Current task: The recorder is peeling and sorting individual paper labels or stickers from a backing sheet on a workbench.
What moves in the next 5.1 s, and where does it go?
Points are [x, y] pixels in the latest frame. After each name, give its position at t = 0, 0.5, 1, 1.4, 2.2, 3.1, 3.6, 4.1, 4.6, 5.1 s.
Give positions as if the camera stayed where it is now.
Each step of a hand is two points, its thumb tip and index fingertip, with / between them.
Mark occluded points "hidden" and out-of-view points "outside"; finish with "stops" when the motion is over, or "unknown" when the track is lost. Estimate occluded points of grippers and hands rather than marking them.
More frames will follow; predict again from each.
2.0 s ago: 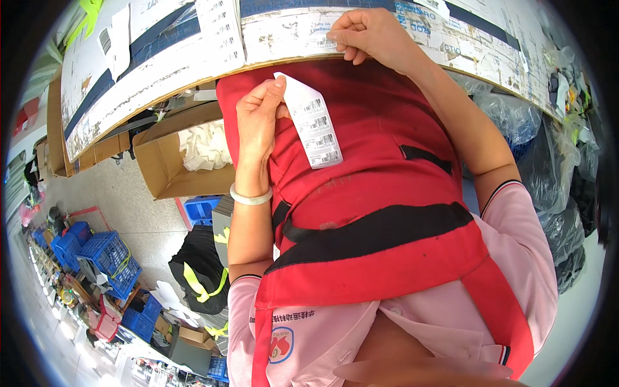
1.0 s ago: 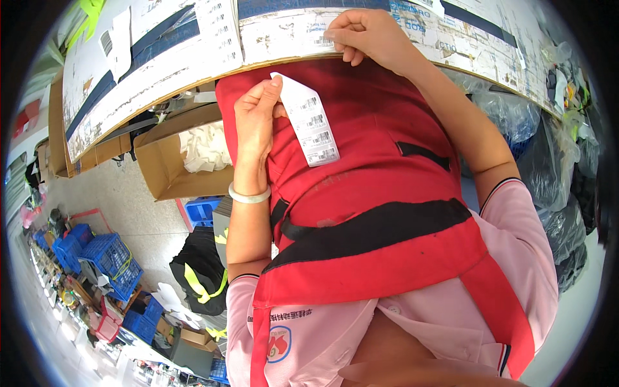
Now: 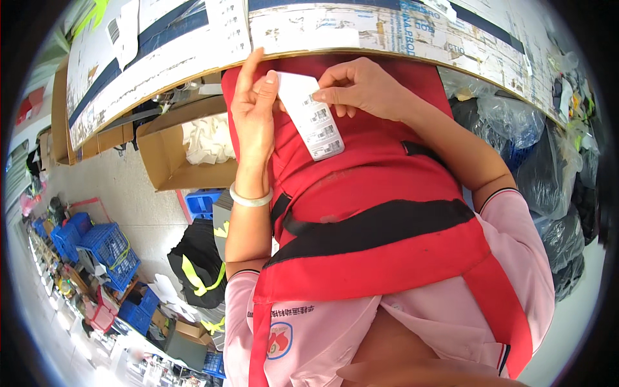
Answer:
white label backing strip: [311, 114] [322, 124] [315, 126] [315, 124] [315, 124] [304, 122] [307, 107] [311, 109] [303, 119] hidden
small barcode label: [304, 101] [300, 98] [326, 39] [322, 38] [321, 38] outside hidden hidden hidden hidden
small barcode label: hidden hidden hidden hidden hidden hidden hidden [301, 96] [325, 38] [323, 38]
left hand: [273, 74]/[276, 58] [313, 104]/[312, 99] [278, 78]/[306, 90] [281, 78]/[305, 88] [283, 78]/[307, 89] [286, 95]/[293, 84] [296, 93]/[302, 82] [306, 99]/[313, 94] [282, 83]/[307, 97] unknown
right hand: [318, 99]/[320, 103] [321, 89]/[321, 89] [342, 30]/[342, 35] [340, 29]/[341, 37] [338, 30]/[340, 37] [435, 4]/[436, 8] [337, 88]/[336, 86] [324, 80]/[322, 80] [343, 30]/[346, 39] [342, 30]/[343, 37]

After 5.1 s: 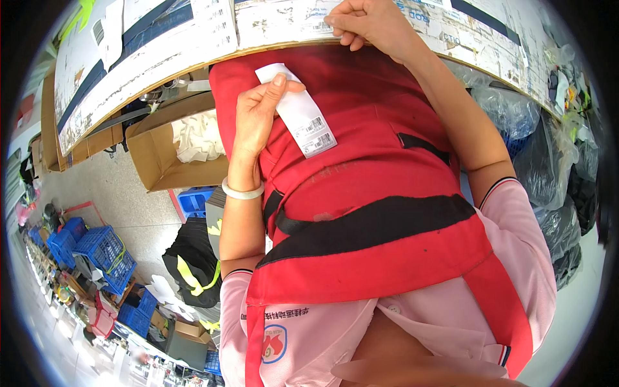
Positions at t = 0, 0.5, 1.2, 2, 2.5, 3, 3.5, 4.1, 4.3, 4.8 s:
white label backing strip: hidden hidden [299, 111] [293, 108] [302, 112] [293, 93] [290, 87] [290, 103] stops
small barcode label: [315, 27] [315, 29] [316, 28] [313, 69] outside hidden hidden hidden hidden hidden
small barcode label: hidden hidden hidden hidden hidden [305, 95] [308, 92] [313, 20] [309, 24] [301, 33]
right hand: [335, 19]/[336, 27] [332, 18]/[335, 25] [334, 18]/[336, 26] [347, 26]/[339, 22] [441, 1]/outside [322, 99]/[322, 103] [321, 75]/[320, 75] [310, 41]/[291, 13] [281, 51]/[264, 31] [303, 46]/[269, 14]

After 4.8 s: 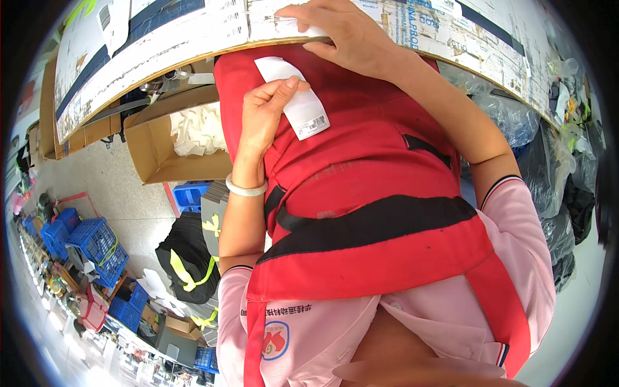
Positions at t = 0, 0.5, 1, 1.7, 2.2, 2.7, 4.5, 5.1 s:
white label backing strip: [297, 100] [296, 100] [296, 100] [297, 100] [297, 100] [297, 100] [298, 85] [289, 79]
small barcode label: [314, 29] [331, 11] [341, 9] [345, 10] [331, 23] [328, 23] hidden hidden
right hand: [315, 43]/[284, 8] [329, 37]/outside [354, 42]/outside [359, 25]/[358, 8] [349, 16]/[350, 24] [346, 16]/[348, 23] [338, 96]/[340, 97] [332, 77]/[327, 76]

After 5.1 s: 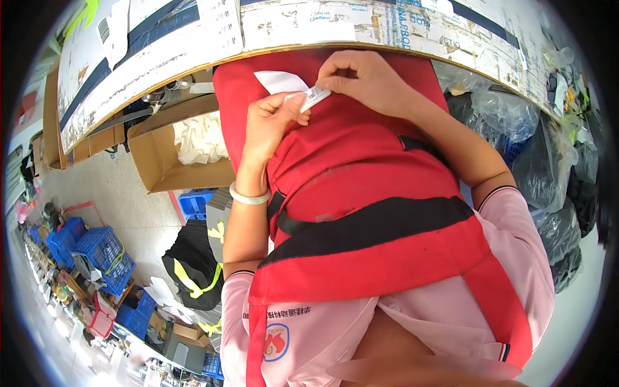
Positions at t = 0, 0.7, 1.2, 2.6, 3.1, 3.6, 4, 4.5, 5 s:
white label backing strip: [285, 85] [292, 96] [292, 96] [290, 95] hidden hidden hidden hidden hidden
white label backing strip: hidden hidden hidden hidden hidden [221, 22] [222, 37] [228, 97] [271, 123]
small barcode label: [313, 97] [321, 29] [320, 29] [422, 0] hidden hidden hidden hidden hidden
left hand: [301, 98]/[309, 100] [284, 84]/[302, 93] [287, 85]/[304, 92] [283, 88]/[295, 91] [201, 139]/[203, 131] [210, 122]/[206, 116] [231, 102]/[231, 92] [219, 81]/[238, 72] [276, 85]/[282, 84]
right hand: [326, 82]/[322, 81] [340, 21]/[341, 29] [338, 21]/[341, 29] [432, 5]/[440, 6] outside [236, 46]/[229, 31] [235, 50]/[227, 35] [264, 122]/[259, 116] [289, 73]/[287, 77]

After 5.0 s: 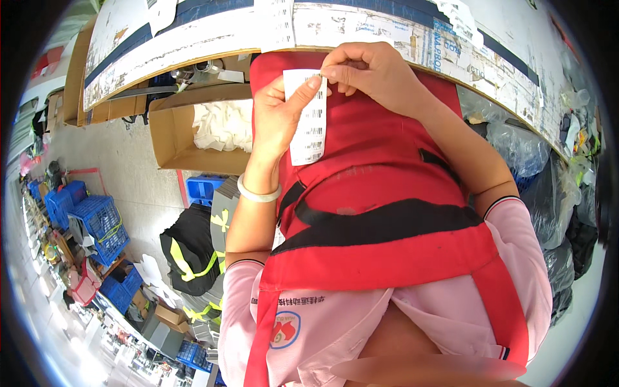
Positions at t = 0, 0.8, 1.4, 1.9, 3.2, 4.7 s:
white label backing strip: [307, 116] [322, 121] [315, 115] hidden [318, 115] [324, 113]
small barcode label: [304, 75] [325, 81] [390, 33] [380, 30] [362, 41] hidden
left hand: [317, 82]/[322, 83] [335, 87]/[331, 83] [306, 85]/[312, 85] unknown
right hand: [332, 73]/[329, 77] [350, 79]/[343, 83] [394, 45]/[400, 9] [388, 56]/[386, 21] [379, 36]/[381, 43] [414, 47]/[409, 46]

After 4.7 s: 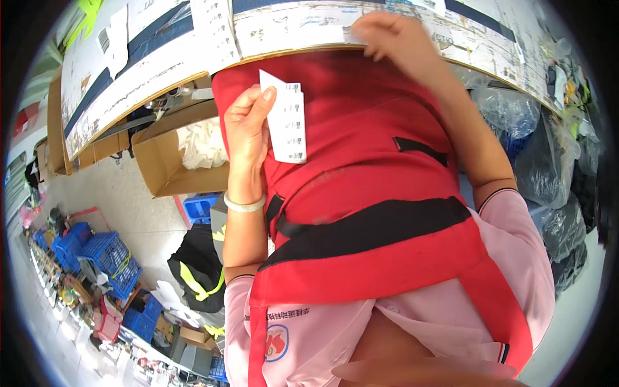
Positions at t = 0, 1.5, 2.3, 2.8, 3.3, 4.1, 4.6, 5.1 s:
white label backing strip: [285, 119] [288, 120] [288, 120] [277, 124] [286, 121] [302, 127] [294, 128] [294, 128]
small barcode label: hidden [312, 34] [328, 28] [418, 1] hidden hidden hidden hidden
small barcode label: hidden hidden hidden hidden [285, 112] [301, 61] [313, 35] [312, 34]
left hand: [270, 93]/[275, 91] [266, 78]/[280, 82] [264, 80]/[276, 82] [244, 90]/[260, 85] [253, 85]/[257, 71] [266, 83]/[301, 95] [268, 81]/[294, 91] [271, 82]/[294, 91]
right hand: [368, 28]/[364, 27] [329, 25]/[332, 31] [348, 18]/[348, 24] [427, 2]/[437, 5] [300, 122]/[306, 124] [321, 56]/[317, 56] [332, 25]/[333, 32] [328, 24]/[332, 31]

